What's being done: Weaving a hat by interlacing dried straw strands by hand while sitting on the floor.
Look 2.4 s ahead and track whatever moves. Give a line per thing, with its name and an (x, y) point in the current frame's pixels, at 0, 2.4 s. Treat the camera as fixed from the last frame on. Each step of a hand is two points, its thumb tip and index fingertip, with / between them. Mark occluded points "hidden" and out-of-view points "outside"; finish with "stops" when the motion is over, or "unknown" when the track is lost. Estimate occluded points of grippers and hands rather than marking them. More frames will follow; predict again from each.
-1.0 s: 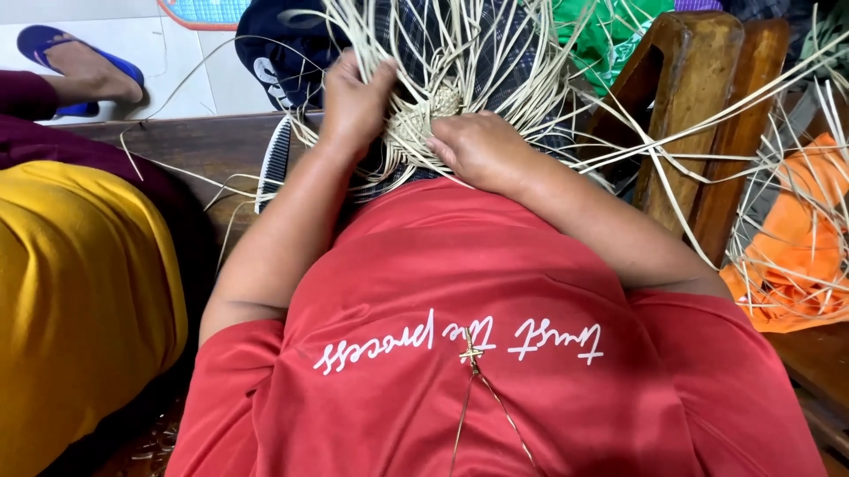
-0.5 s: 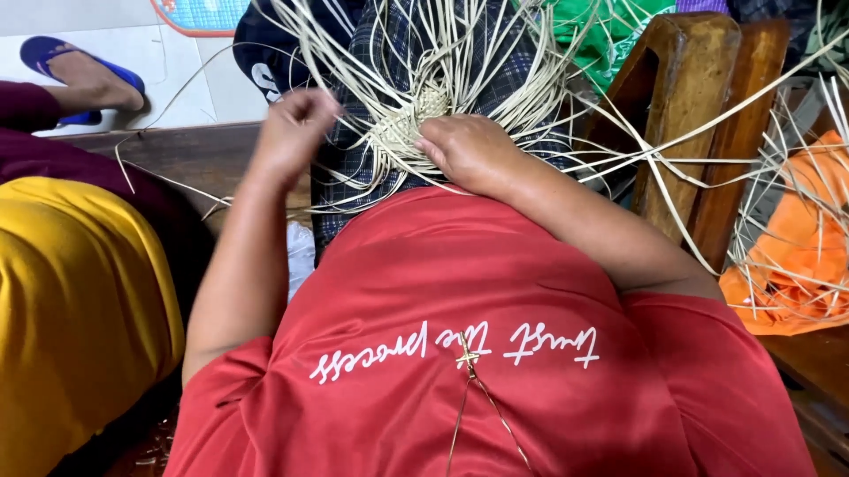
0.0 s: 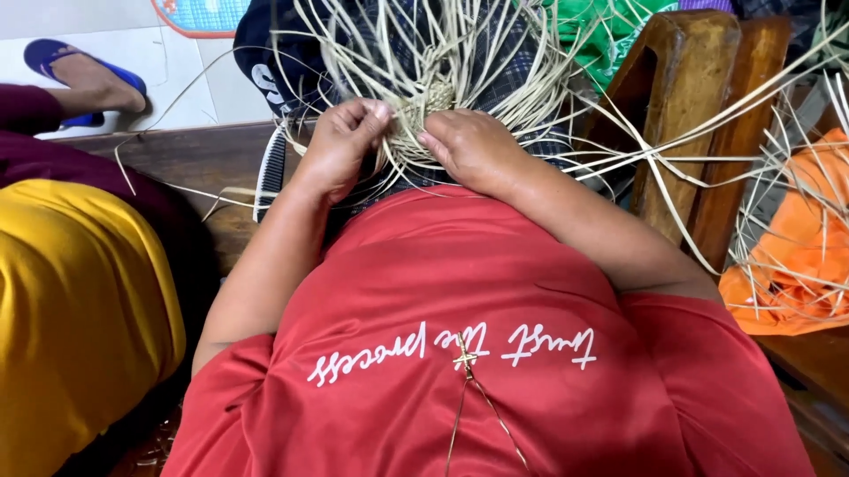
partly woven straw hat with loose strands: (418, 113) (441, 116)
left hand: (385, 108)/(389, 117) (533, 102)/(574, 50)
right hand: (423, 140)/(436, 140) outside

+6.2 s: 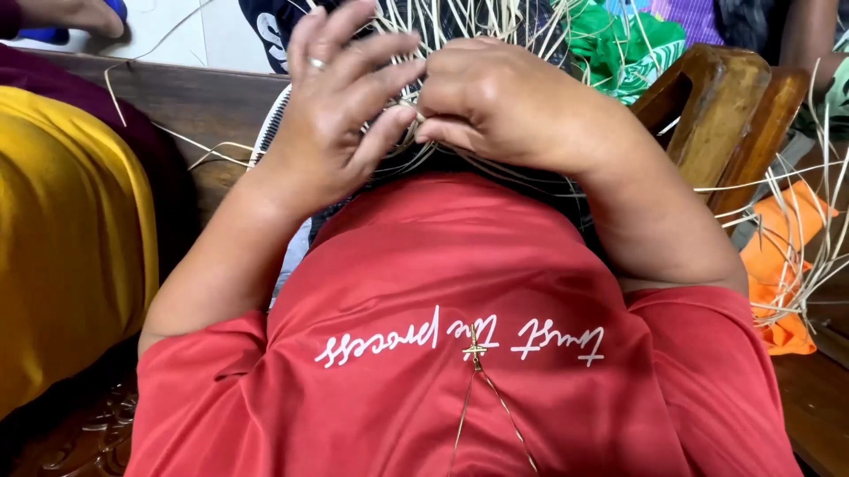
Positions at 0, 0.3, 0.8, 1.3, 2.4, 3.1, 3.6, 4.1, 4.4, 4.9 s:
partly woven straw hat with loose strands: (422, 95) (422, 95) (422, 95) (453, 111) (451, 114) (456, 110) (443, 127) (451, 121) stops
single long straw strand: (417, 114) (423, 106) (516, 51) (501, 78) hidden hidden hidden hidden hidden hidden
left hand: (415, 107)/(426, 64) (405, 108)/(394, 107) (404, 89)/(397, 102) (417, 99)/(400, 112) (441, 108)/(418, 110) (436, 112)/(435, 106) (438, 115)/(444, 103) (436, 112)/(438, 106) (434, 112)/(440, 111) (443, 125)/(447, 111)
right hand: (424, 133)/(438, 120) (423, 128)/(429, 114) (711, 30)/(715, 26) (476, 151)/(466, 134) (475, 122)/(456, 83) (469, 146)/(452, 125) (443, 103)/(438, 89) (465, 82)/(465, 82) (469, 115)/(474, 111) (456, 110)/(460, 100)

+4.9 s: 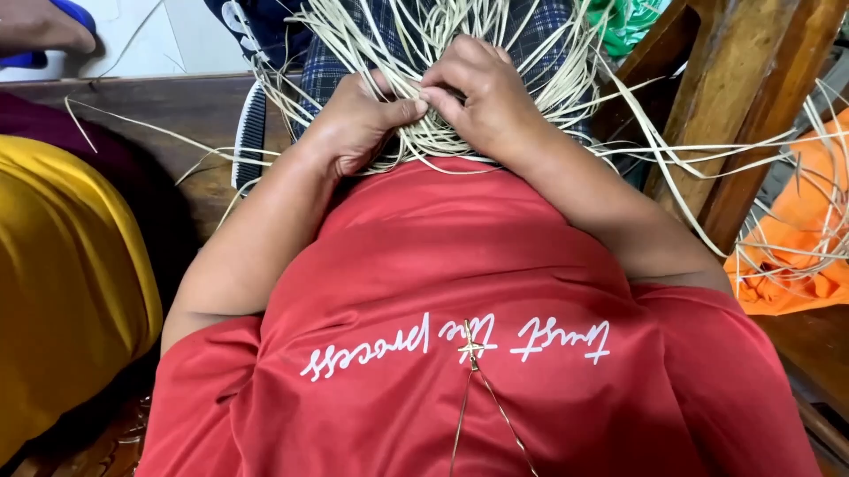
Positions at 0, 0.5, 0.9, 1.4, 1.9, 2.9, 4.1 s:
partly woven straw hat with loose strands: (428, 103) (417, 107) (414, 106) (408, 105) (398, 109) stops
left hand: (417, 113)/(419, 97) (391, 111)/(396, 112) (392, 113)/(394, 114) (384, 113)/(396, 106) (386, 102)/(393, 116) (381, 96)/(392, 109) (389, 105)/(391, 105)
right hand: (427, 95)/(429, 84) (427, 88)/(434, 81) (423, 84)/(429, 79) (422, 82)/(426, 78) (408, 113)/(407, 102) (406, 87)/(404, 78) (404, 112)/(404, 106)

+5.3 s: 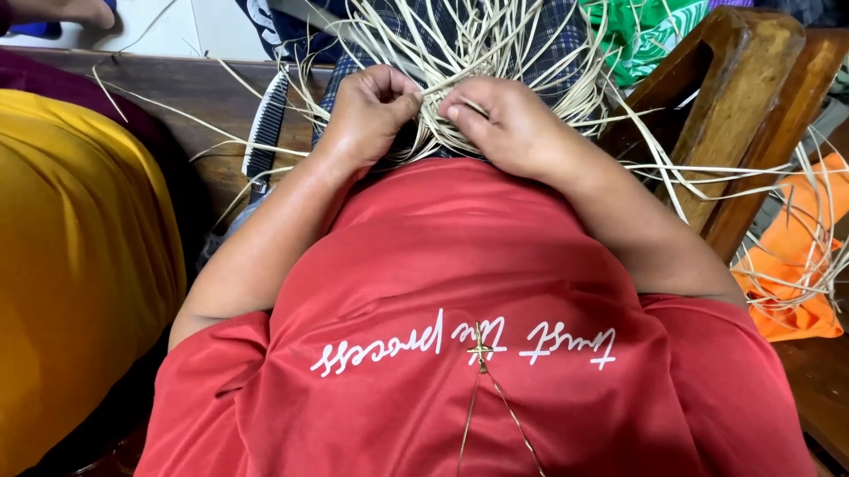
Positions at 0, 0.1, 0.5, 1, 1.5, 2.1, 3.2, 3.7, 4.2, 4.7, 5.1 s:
partly woven straw hat with loose strands: (436, 101) (437, 104) (436, 101) (441, 99) (451, 112) (450, 107) (446, 102) (446, 102) (454, 111) (454, 114) (448, 110)
left hand: (416, 99)/(416, 101) (416, 108)/(420, 102) (419, 106)/(420, 108) (420, 107)/(418, 109) (427, 112)/(424, 114) (425, 113)/(417, 120) (427, 110)/(429, 110) (427, 107)/(422, 113) (424, 108)/(421, 105) (431, 110)/(427, 109) (430, 115)/(428, 113)
right hand: (458, 114)/(443, 113) (446, 121)/(457, 124) (441, 123)/(444, 119) (455, 130)/(447, 125) (434, 98)/(414, 73) (428, 99)/(428, 93) (451, 126)/(457, 129) (458, 130)/(459, 134) (452, 87)/(432, 57) (444, 90)/(443, 85) (431, 99)/(437, 95)

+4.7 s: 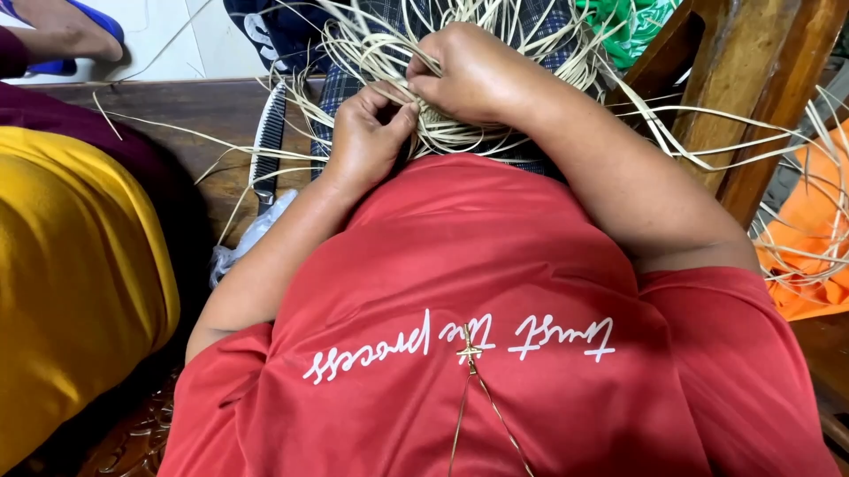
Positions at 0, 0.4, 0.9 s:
right hand: (421, 87)/(420, 81) (408, 98)/(414, 93) (431, 98)/(431, 91)

